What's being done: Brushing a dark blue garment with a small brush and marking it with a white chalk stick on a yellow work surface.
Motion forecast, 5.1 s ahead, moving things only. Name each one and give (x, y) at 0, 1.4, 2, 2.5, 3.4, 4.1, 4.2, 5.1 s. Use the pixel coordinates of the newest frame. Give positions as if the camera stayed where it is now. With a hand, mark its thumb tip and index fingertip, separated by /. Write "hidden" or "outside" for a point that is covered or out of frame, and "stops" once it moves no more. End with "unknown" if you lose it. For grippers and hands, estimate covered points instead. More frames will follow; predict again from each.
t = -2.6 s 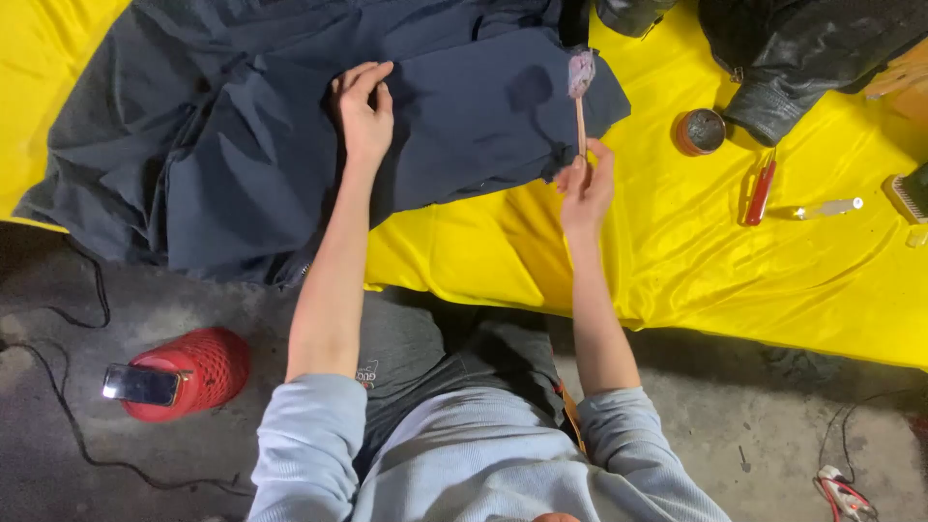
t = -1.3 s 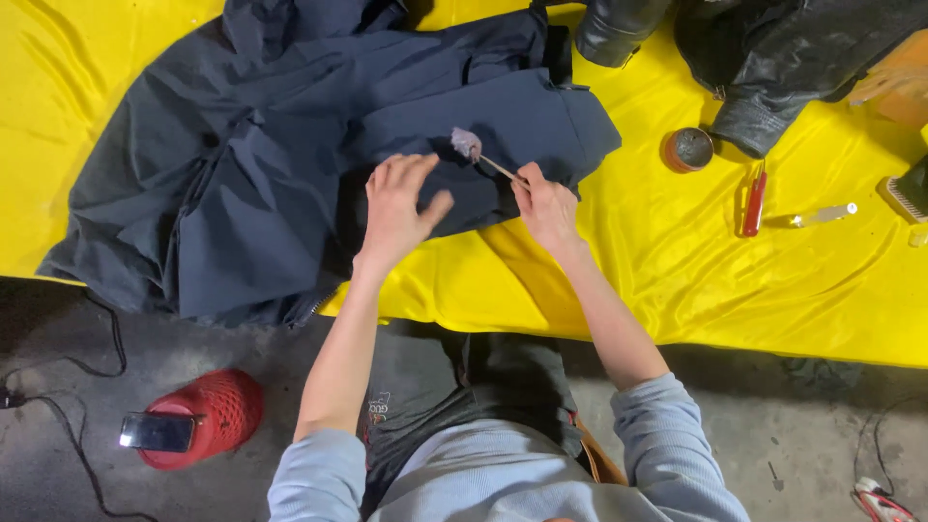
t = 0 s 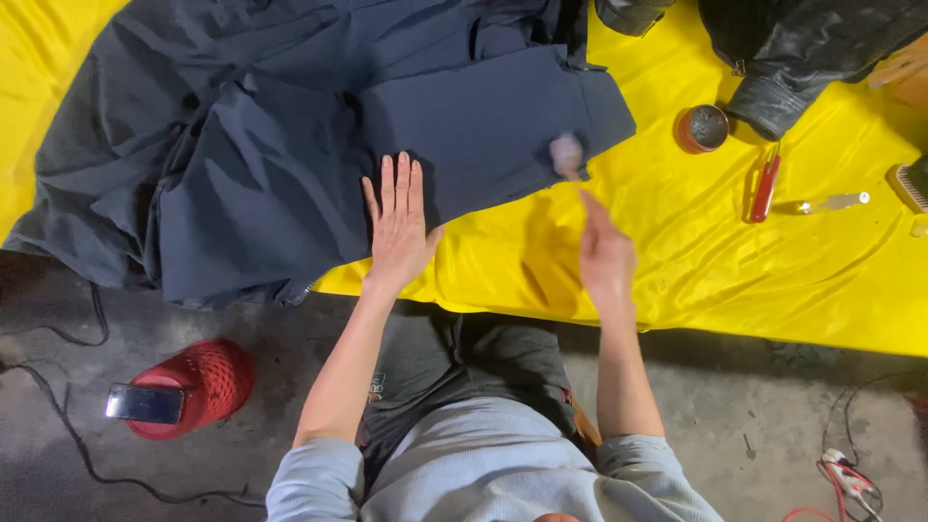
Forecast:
small wooden-handled brush with cloth-wrapped head: (574, 175) (448, 167) (438, 148) (412, 135) (536, 75) (459, 150) (452, 157) (521, 159)
right hand: (584, 230)/(576, 187) (479, 209)/(459, 176) (464, 188)/(444, 156) (432, 178)/(420, 146) (541, 133)/(545, 102) (468, 195)/(465, 158) (469, 201)/(463, 167) (519, 204)/(520, 206)

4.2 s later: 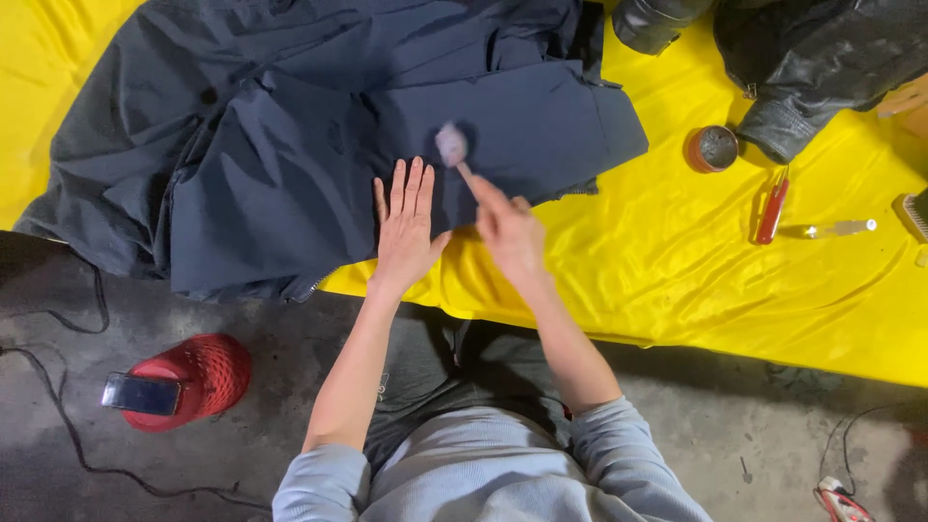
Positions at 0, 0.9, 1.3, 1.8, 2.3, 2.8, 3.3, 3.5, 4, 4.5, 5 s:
small wooden-handled brush with cloth-wrapped head: (463, 165) (531, 171) (596, 165) (573, 188) (539, 204) (474, 212) (456, 204) (570, 153) (544, 137) (495, 125) (478, 117)
right hand: (477, 209)/(473, 176) (527, 215)/(528, 217) (599, 213)/(599, 183) (581, 240)/(578, 206) (554, 256)/(550, 224) (495, 257)/(486, 233) (474, 245)/(465, 218) (579, 205)/(580, 172) (565, 179)/(565, 148) (510, 169)/(510, 138) (491, 162)/(493, 131)

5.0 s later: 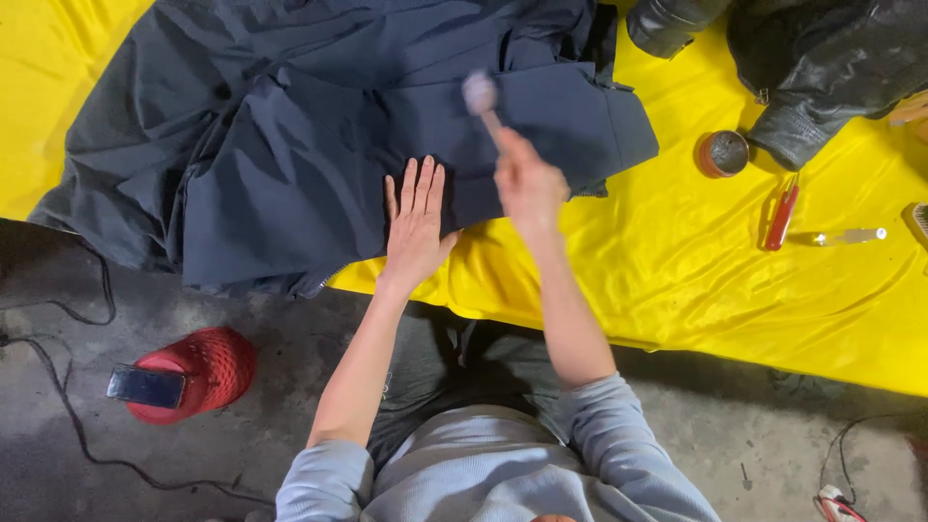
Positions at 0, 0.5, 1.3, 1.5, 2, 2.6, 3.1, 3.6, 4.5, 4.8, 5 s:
small wooden-handled brush with cloth-wrapped head: (490, 116) (505, 147) (596, 147) (469, 190) (484, 199) (483, 217) (488, 230) (493, 224) (570, 163) (529, 157) (580, 140)
right hand: (503, 162)/(505, 130) (521, 190)/(520, 162) (602, 200)/(600, 172) (489, 229)/(477, 209) (503, 242)/(491, 212) (510, 256)/(495, 230) (513, 267)/(497, 243) (516, 263)/(504, 237) (542, 215)/(539, 188) (547, 206)/(544, 172) (587, 191)/(590, 163)

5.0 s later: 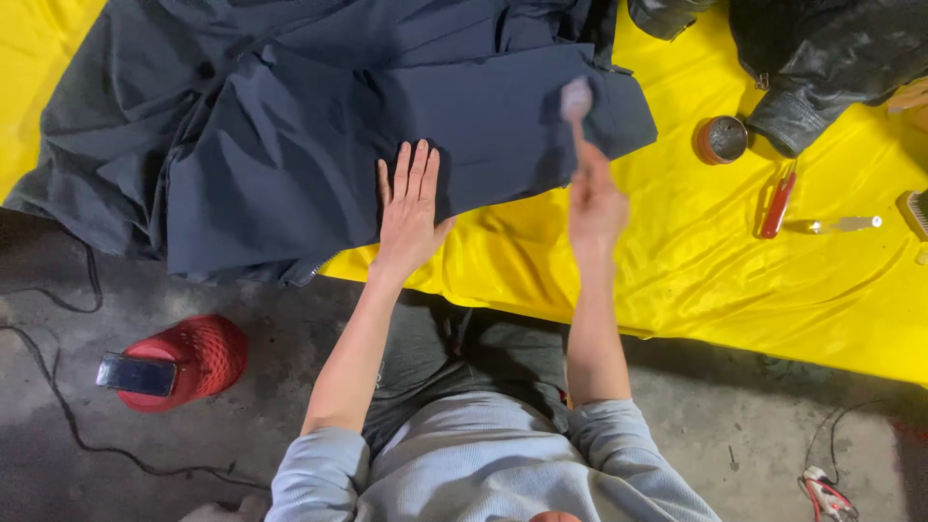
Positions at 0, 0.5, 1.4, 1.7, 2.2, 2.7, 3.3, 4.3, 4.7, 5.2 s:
small wooden-handled brush with cloth-wrapped head: (577, 123) (575, 89) (561, 128) (502, 162) (535, 167) (586, 178) (569, 151) (597, 139) (596, 137) (662, 133)
left hand: (452, 219)/(439, 152) (455, 213)/(439, 152) (451, 219)/(439, 153) (452, 217)/(438, 153) (450, 218)/(439, 153) (451, 220)/(439, 153) (453, 218)/(441, 154) (431, 168)/(426, 126) (438, 84)/(430, 79) (436, 76)/(425, 84)
right hand: (584, 176)/(587, 147) (586, 141)/(586, 114) (576, 177)/(575, 148) (517, 210)/(514, 180) (542, 218)/(545, 191) (589, 226)/(589, 192) (581, 199)/(579, 175) (590, 190)/(596, 168) (591, 181)/(595, 163) (650, 183)/(649, 170)

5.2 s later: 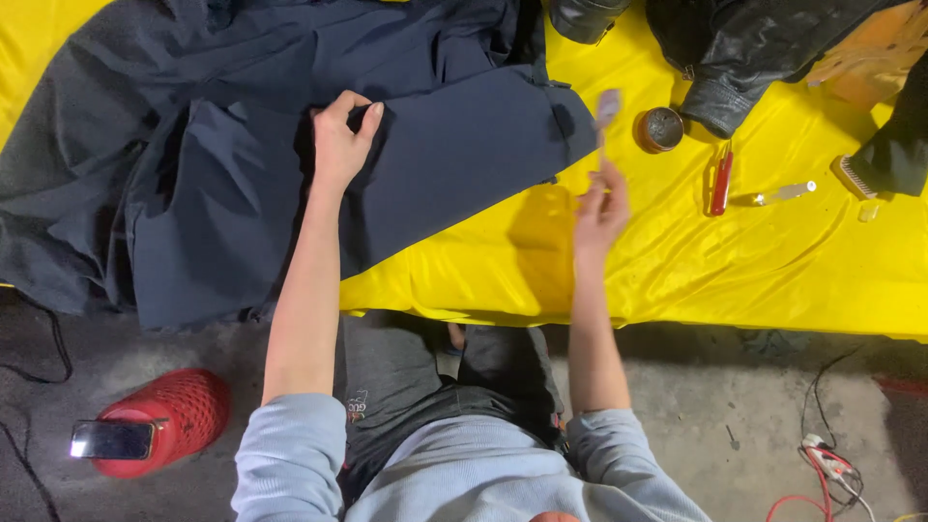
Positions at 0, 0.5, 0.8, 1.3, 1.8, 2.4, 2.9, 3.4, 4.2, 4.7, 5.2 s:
small wooden-handled brush with cloth-wrapped head: (602, 132) (666, 133) (663, 149) (666, 152) (575, 116) (468, 143) (504, 155) (535, 151) (434, 225) (468, 185) (520, 141)
right hand: (599, 180)/(596, 168) (659, 172)/(661, 158) (668, 189)/(669, 170) (676, 180)/(672, 166) (591, 162)/(590, 144) (497, 182)/(487, 158) (532, 196)/(522, 173) (546, 191)/(545, 176) (470, 251)/(458, 235) (497, 219)/(487, 202) (539, 180)/(537, 160)

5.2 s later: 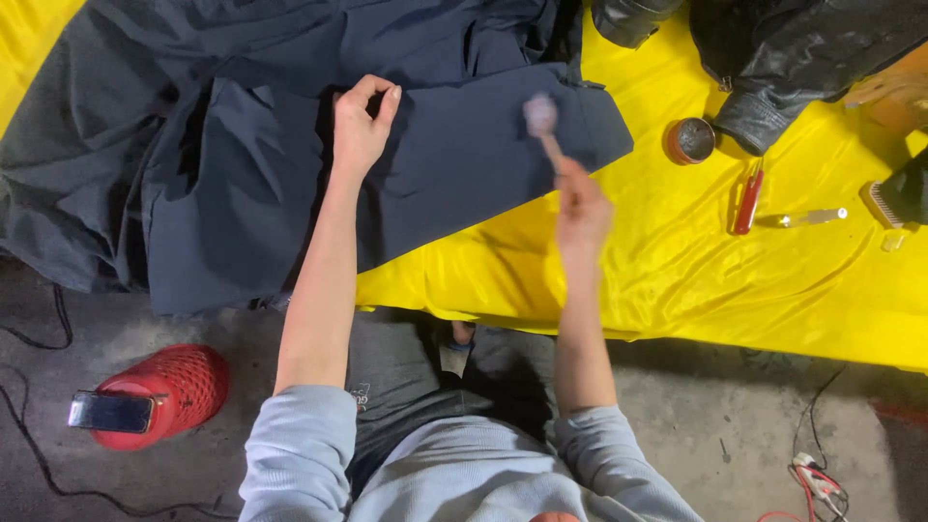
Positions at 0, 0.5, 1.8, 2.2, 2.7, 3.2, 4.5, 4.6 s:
small wooden-handled brush with cloth-wrapped head: (550, 141) (562, 123) (704, 161) (695, 161) (556, 112) (492, 114) (526, 162) (585, 152)
right hand: (565, 182)/(565, 161) (580, 162)/(575, 147) (708, 190)/(720, 169) (697, 194)/(697, 179) (569, 156)/(567, 138) (517, 160)/(508, 140) (551, 208)/(545, 183) (592, 198)/(592, 181)

